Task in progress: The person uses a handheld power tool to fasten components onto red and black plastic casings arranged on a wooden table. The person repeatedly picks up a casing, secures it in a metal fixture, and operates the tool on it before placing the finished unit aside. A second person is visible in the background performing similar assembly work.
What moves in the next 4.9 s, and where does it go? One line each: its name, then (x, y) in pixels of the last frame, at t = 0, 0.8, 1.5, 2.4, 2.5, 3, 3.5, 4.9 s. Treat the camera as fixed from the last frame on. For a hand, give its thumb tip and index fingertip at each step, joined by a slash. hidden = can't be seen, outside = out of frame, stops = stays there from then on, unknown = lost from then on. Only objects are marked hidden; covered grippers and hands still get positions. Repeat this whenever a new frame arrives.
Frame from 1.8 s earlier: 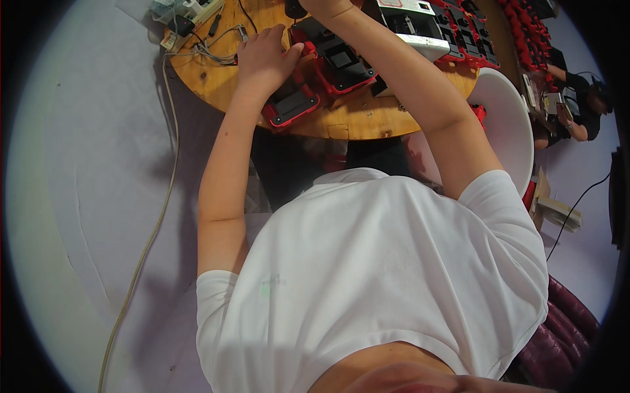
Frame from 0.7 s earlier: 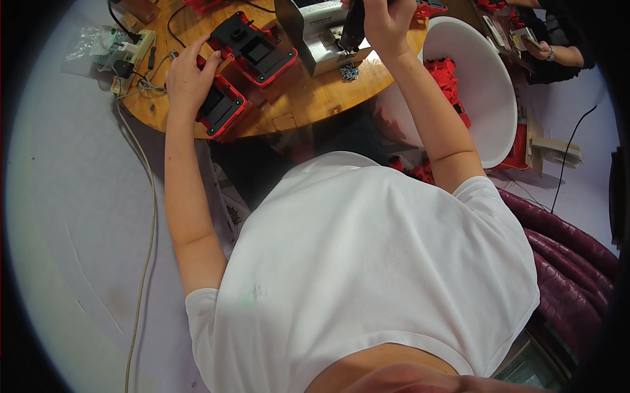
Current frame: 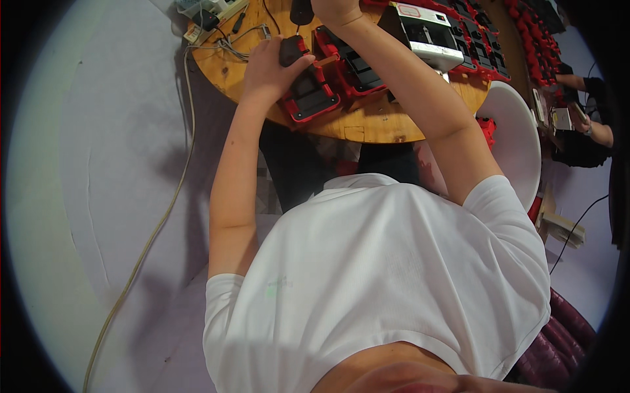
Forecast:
black electric screwdriver: (302, 10) (424, 41) (474, 75) hidden hidden hidden (458, 34) (458, 42)
smartphone: hidden hidden hidden hidden hidden (589, 115) (567, 73) (294, 206)
right hand: outside outside (475, 59)/(486, 51) (445, 57)/(466, 38) (426, 56)/(449, 35) (413, 46)/(431, 22) (445, 41)/(461, 26) (471, 12)/(465, 6)

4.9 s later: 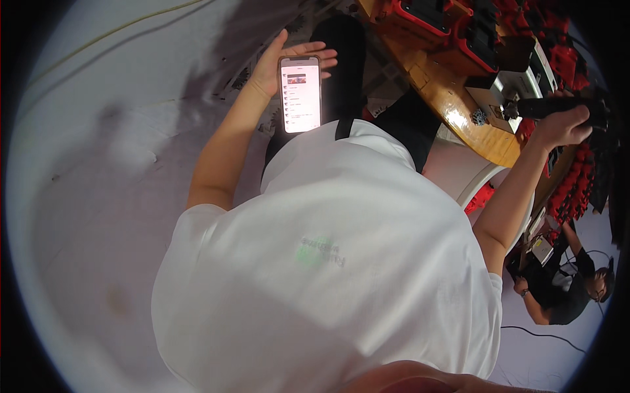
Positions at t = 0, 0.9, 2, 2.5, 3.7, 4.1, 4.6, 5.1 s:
black electric screwdriver: (554, 108) (564, 117) (560, 113) (562, 113) outside outside outside outside
smartphone: (300, 94) (285, 34) outside outside outside stops
left hand: (281, 27)/(324, 44) (237, 10)/(312, 14) outside outside outside outside outside (464, 5)/outside
right hand: (584, 104)/(579, 99) (585, 119)/(582, 112) (574, 112)/(573, 109) (571, 109)/(573, 110) unknown

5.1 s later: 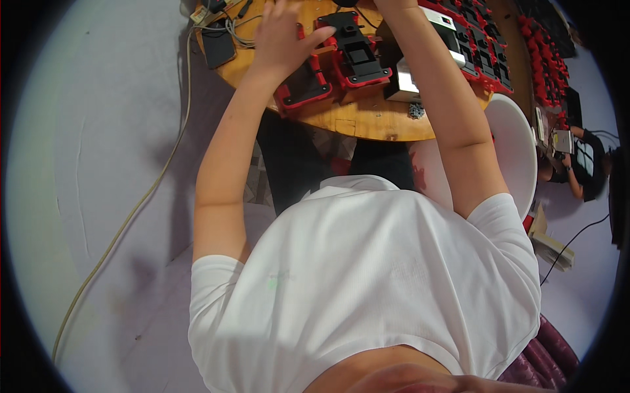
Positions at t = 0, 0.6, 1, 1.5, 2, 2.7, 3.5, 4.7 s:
black electric screwdriver: (320, 15) (438, 38) (407, 45) (415, 69) (479, 41) (452, 103) (446, 91) (364, 65)
red and black plastic casing: (299, 77) (299, 77) (299, 77) (299, 77) (299, 77) (299, 77) hidden (279, 58)
red and black plastic casing: (352, 51) (346, 43) (364, 129) (385, 144) (380, 136) (376, 136) (560, 246) hidden
left hand: (327, 36)/(295, 5) outside (353, 47)/(344, 42) (360, 146)/(347, 115) (323, 68)/(325, 76) (315, 96)/(303, 112) (539, 46)/(533, 36) (286, 32)/(283, 39)

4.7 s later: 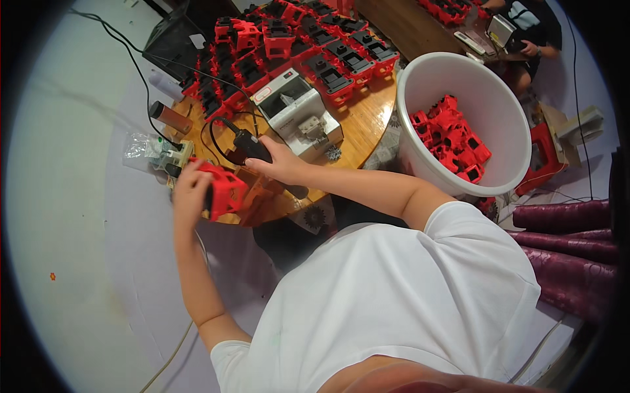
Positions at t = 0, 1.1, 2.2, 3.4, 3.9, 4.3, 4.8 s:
black electric screwdriver: (264, 159) (265, 160) (277, 158) (387, 33) (371, 49) (349, 63) (311, 100)
red and black plastic casing: (279, 39) (267, 27) (216, 192) (226, 189) stops
red and black plastic casing: hidden (286, 8) (286, 8) (286, 8) (273, 5) (178, 71) (244, 146)
left hand: (206, 177)/(210, 180) (274, 52)/(271, 32) (242, 205)/(224, 198) (278, 20)/(261, 12) (285, 15)/(270, 7) (179, 95)/(159, 86) (265, 173)/(249, 165)
right hand: (248, 164)/(256, 152) (250, 164)/(254, 156) (259, 150)/(267, 149) (415, 34)/(373, 21) (392, 46)/(357, 39) (370, 59)/(330, 53) (327, 101)/(294, 84)

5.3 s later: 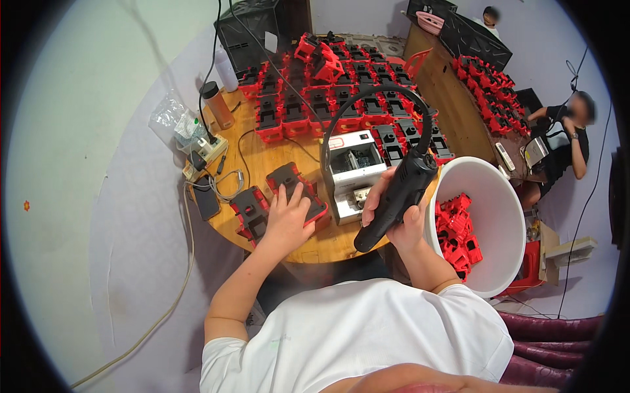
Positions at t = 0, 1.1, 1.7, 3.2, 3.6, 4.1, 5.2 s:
black electric screwdriver: (397, 200) (388, 203) (386, 203) (375, 197) (371, 197) (378, 209) (372, 204)
left hand: (310, 222)/(302, 204) (316, 225)/(301, 210) (316, 225)/(302, 210) (312, 229)/(299, 212) (310, 231)/(297, 213) (266, 194)/(250, 179) (269, 198)/(254, 183)
right hand: (416, 212)/(382, 168) (403, 212)/(372, 171) (400, 210)/(371, 171) (379, 210)/(358, 181) (373, 211)/(354, 180) (385, 217)/(364, 184) (379, 211)/(356, 177)

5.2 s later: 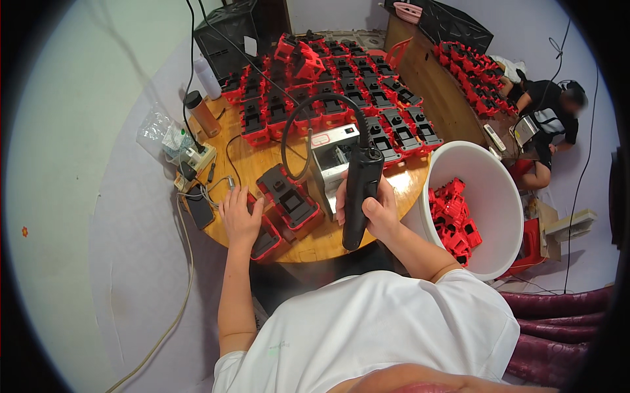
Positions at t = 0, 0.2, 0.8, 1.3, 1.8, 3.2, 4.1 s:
black electric screwdriver: (361, 196) (362, 197) (361, 199) (359, 200) (353, 196) (332, 199) (368, 178)
right hand: (368, 202)/(343, 171) (366, 202)/(347, 179) (365, 204)/(346, 179) (363, 205)/(345, 181) (343, 208)/(338, 190) (323, 182)/(313, 182) (355, 193)/(353, 169)

